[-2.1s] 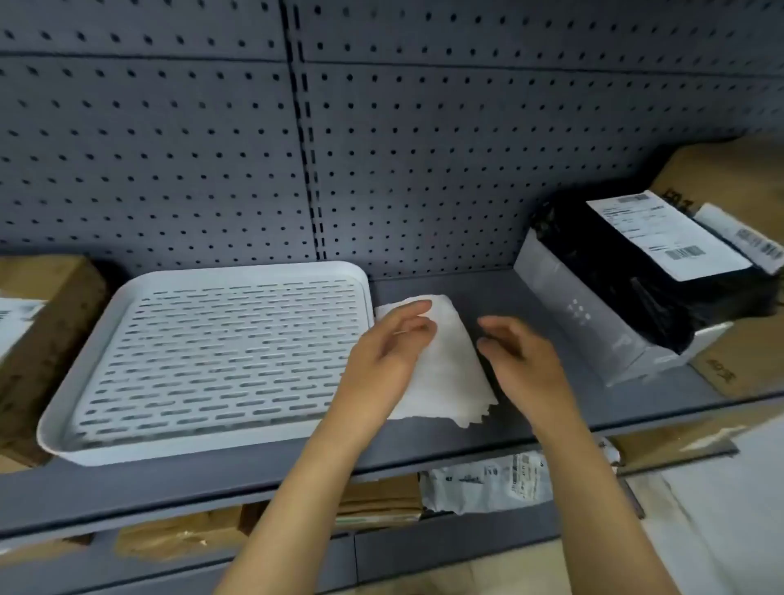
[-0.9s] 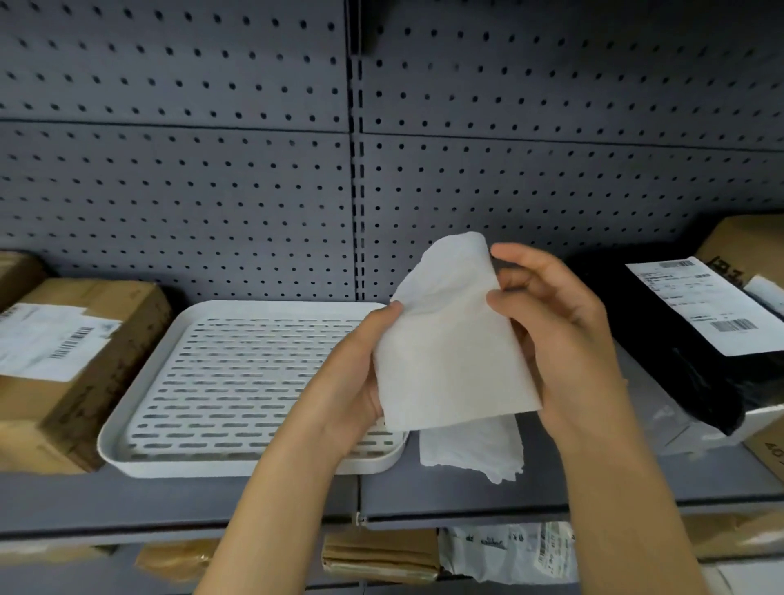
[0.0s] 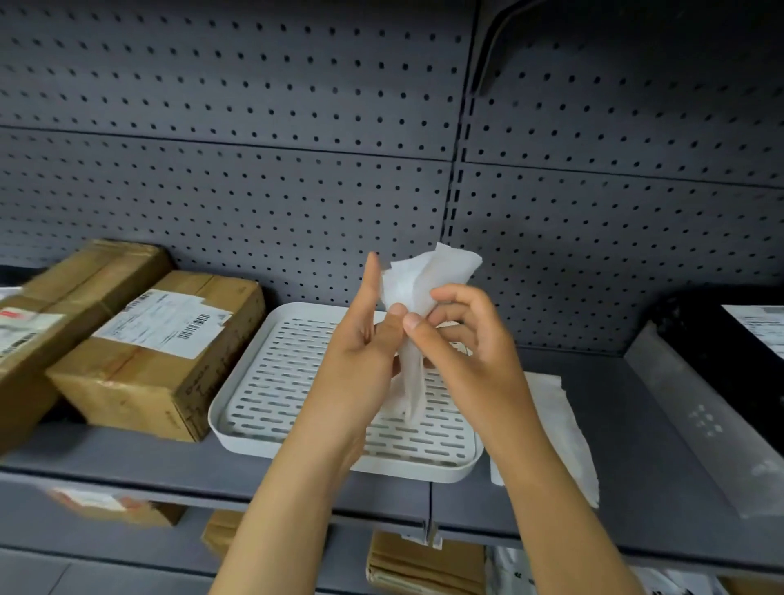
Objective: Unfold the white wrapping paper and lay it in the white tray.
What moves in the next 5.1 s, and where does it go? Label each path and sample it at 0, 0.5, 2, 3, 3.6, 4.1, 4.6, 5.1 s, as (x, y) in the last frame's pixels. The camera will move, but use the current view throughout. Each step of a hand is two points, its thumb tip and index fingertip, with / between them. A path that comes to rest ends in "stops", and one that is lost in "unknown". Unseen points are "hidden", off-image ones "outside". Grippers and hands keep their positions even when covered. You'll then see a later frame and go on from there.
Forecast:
white wrapping paper sheet: (419, 313) (401, 342) (351, 352) (371, 381) (379, 381) (369, 328) (354, 342) (357, 365)
left hand: (402, 303)/(380, 244) (390, 317)/(353, 253) (285, 290)/(307, 295) (306, 354)/(307, 339) (386, 361)/(384, 326) (351, 267)/(346, 284) (273, 260)/(276, 273) (260, 309)/(254, 316)
right hand: (410, 315)/(426, 297) (424, 305)/(416, 320) (429, 303)/(415, 351) (444, 327)/(442, 355) (412, 348)/(407, 328) (412, 380)/(405, 351) (446, 304)/(446, 299) (432, 303)/(439, 285)

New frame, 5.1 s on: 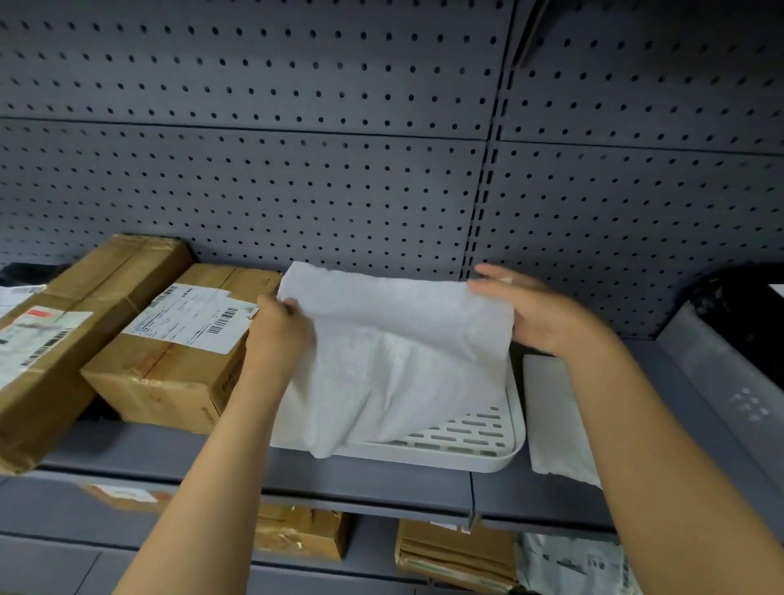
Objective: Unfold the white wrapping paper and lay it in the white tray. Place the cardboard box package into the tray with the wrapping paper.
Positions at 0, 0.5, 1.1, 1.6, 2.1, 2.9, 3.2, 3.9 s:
white wrapping paper sheet: (392, 356) (409, 354) (394, 381) (392, 374) (351, 384) stops
short cardboard box: (181, 343) (181, 343) (181, 343) (181, 343) (181, 343) (181, 343) (186, 347) (180, 293)
left hand: (288, 301)/(281, 308) (299, 297)/(284, 301) (390, 342)/(387, 314) (371, 362)/(359, 327) (320, 300)/(328, 271) (115, 287)/(132, 262) (132, 281)/(154, 264) (59, 263)/(79, 223)
right hand: (466, 291)/(469, 272) (500, 306)/(508, 260) (397, 351)/(394, 326) (427, 360)/(438, 332) (369, 307)/(372, 274) (215, 294)/(228, 264) (227, 311)/(253, 284) (221, 269)/(234, 218)

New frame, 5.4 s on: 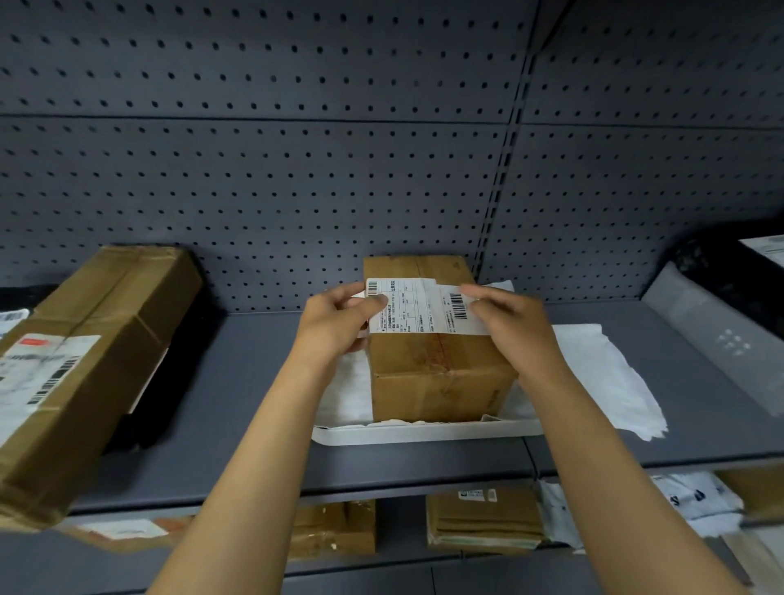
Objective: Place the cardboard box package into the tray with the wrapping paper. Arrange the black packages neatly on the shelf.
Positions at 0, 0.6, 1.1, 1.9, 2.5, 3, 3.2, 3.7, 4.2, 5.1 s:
black package with label: (15, 313) (15, 313) (15, 313) (15, 313) outside outside outside outside outside outside
left hand: (383, 294)/(369, 284) (337, 256)/(333, 263) (36, 251)/(57, 234) outside outside outside outside outside outside outside
right hand: (476, 298)/(459, 282) (480, 268)/(461, 250) (226, 260)/(214, 216) outside outside outside outside outside outside outside

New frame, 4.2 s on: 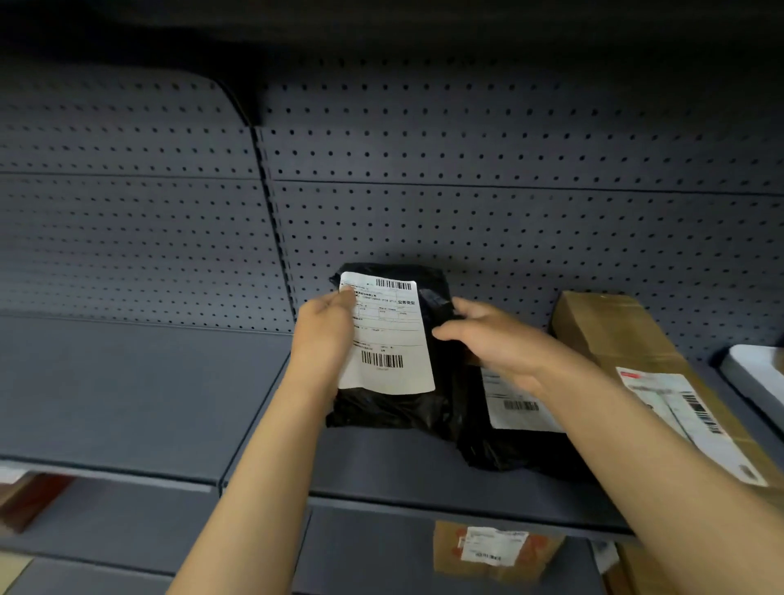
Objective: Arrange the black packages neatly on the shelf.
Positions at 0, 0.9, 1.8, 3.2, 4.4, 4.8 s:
black package with label: (390, 347) (59, 373) (36, 389) stops
black package with label: (521, 411) (521, 411) (521, 411) (500, 398) (233, 335) (182, 359)
left hand: (349, 293)/(372, 317) (113, 331)/(132, 343) (267, 290)/(267, 258) (479, 370)/(471, 345) (180, 305)/(188, 281) (123, 332)/(128, 305)
right hand: (433, 331)/(450, 298) (188, 372)/(199, 342) (357, 311)/(362, 277) (506, 385)/(514, 371) (217, 321)/(236, 290) (154, 349)/(176, 318)

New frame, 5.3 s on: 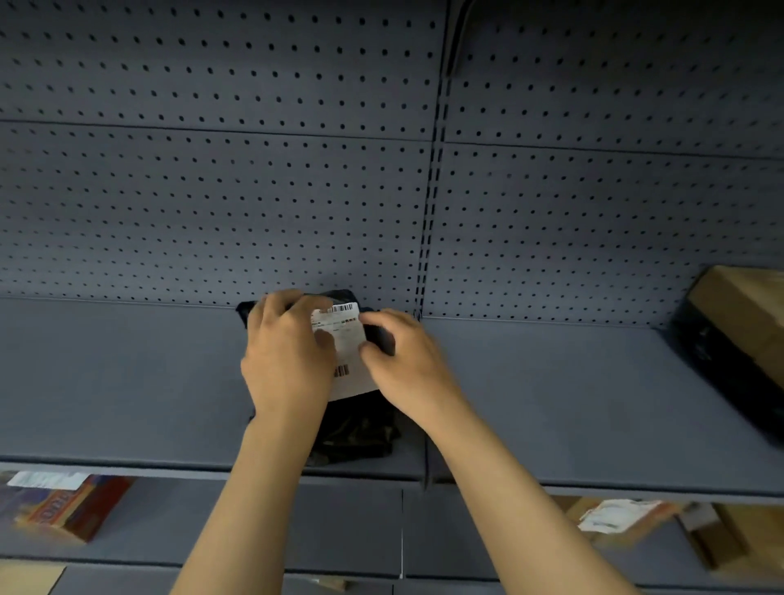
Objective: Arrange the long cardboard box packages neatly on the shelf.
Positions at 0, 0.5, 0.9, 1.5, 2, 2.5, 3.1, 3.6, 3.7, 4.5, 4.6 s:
black package with label: (333, 366) (295, 368) stops
long cardboard box: (747, 313) (747, 313) (747, 313) outside outside (728, 340) (470, 385) (444, 405) (447, 381) stops
left hand: (311, 340)/(328, 305) (557, 295)/(561, 262) (739, 324)/(720, 297) outside outside (691, 309)/(659, 276) (466, 352)/(459, 329) (455, 382)/(439, 350) (465, 376)/(458, 348) (766, 366)/(760, 333) (780, 365)/(767, 335)
right hand: (365, 343)/(357, 312) (597, 324)/(585, 288) outside/(779, 298) outside outside (782, 308)/(762, 289) (514, 354)/(506, 333) (493, 372)/(493, 341) (514, 368)/(510, 332) outside outside

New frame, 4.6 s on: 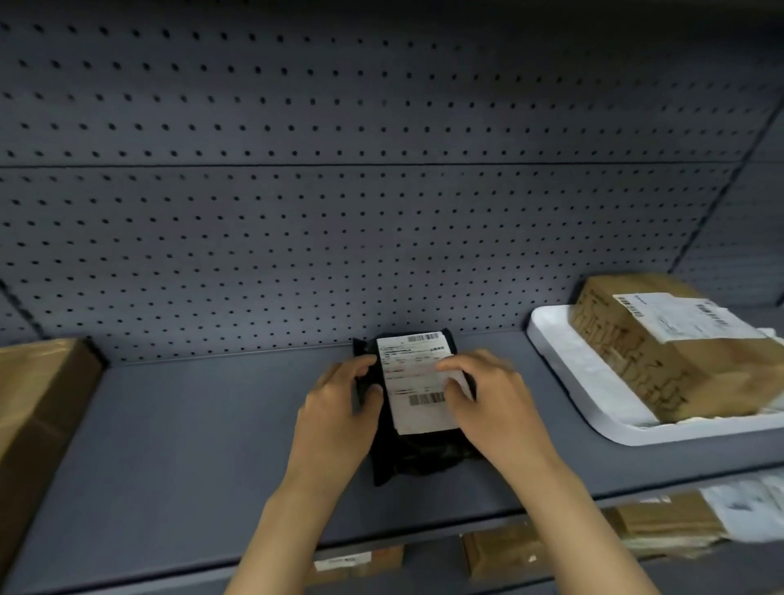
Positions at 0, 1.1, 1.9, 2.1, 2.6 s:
small black package with label: (416, 399) (389, 371) outside outside outside
left hand: (376, 386)/(374, 353) (360, 353)/(364, 350) outside outside outside
right hand: (450, 382)/(432, 366) (425, 353)/(420, 335) (22, 389)/(11, 371) outside outside

